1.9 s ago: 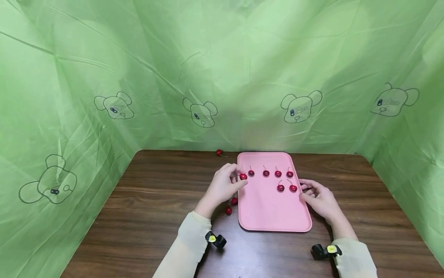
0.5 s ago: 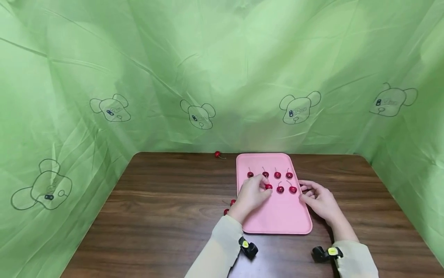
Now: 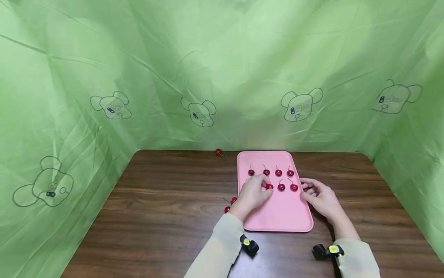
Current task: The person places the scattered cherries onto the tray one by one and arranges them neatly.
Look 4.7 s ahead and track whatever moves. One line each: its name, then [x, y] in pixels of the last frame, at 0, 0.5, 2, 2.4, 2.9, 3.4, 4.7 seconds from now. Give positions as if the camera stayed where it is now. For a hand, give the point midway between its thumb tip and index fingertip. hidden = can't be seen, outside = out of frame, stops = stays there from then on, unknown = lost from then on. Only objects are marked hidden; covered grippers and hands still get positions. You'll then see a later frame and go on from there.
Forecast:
left hand: [271, 189] [271, 189] [273, 189] [271, 185] [250, 178] [221, 188] [219, 201]

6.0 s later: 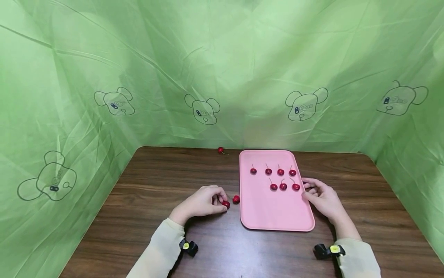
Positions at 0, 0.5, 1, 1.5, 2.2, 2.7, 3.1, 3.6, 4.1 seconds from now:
red cherry: [226, 204] [227, 203] [226, 201] [224, 199] [224, 194] [226, 190] [235, 174] [245, 173] [256, 181]
left hand: [225, 207] [226, 207] [226, 205] [224, 203] [224, 198] [225, 193] [236, 177] [245, 175] [257, 182]

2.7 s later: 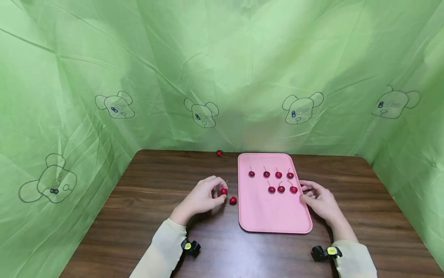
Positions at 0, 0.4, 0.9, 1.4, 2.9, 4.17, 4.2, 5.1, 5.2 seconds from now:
red cherry: [224, 192] [234, 176] [243, 175] [254, 183] [252, 188] stops
left hand: [224, 195] [234, 179] [243, 177] [255, 184] [254, 188] [237, 171] [236, 171] [231, 197] [231, 198]

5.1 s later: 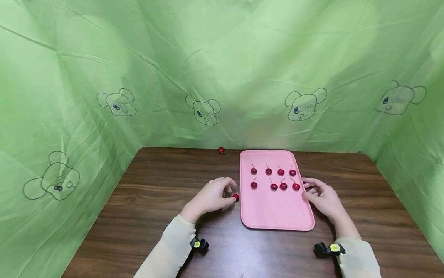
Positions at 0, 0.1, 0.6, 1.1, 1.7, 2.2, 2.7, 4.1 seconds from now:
red cherry: [236, 197] [235, 197] [235, 197] [235, 196] [235, 196] [234, 194] [234, 192] [285, 185]
left hand: [233, 195] [233, 195] [233, 197] [234, 198] [235, 199] [233, 198] [233, 196] [286, 189]

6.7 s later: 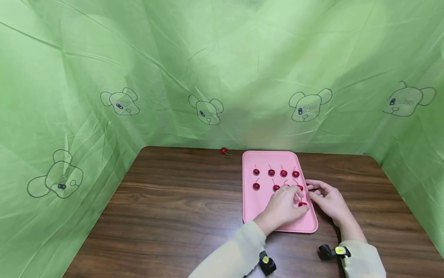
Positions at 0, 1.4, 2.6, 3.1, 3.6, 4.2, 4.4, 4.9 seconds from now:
red cherry: [224, 151] hidden [226, 154] [225, 154] [225, 156] [225, 159] [226, 159] [240, 159]
left hand: [305, 204] [231, 150] [226, 155] [225, 154] [225, 157] [225, 160] [225, 160] [240, 161]

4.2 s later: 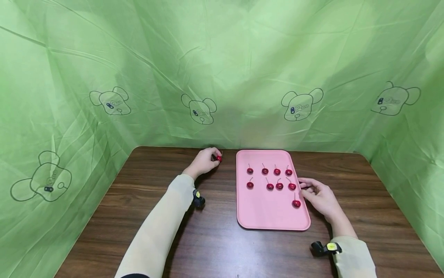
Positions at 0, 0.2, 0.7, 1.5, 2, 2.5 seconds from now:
red cherry: [219, 158] [219, 158] [234, 158] [273, 190] [280, 199] [282, 202]
left hand: [219, 159] [219, 159] [234, 160] [274, 193] [282, 203] [284, 205]

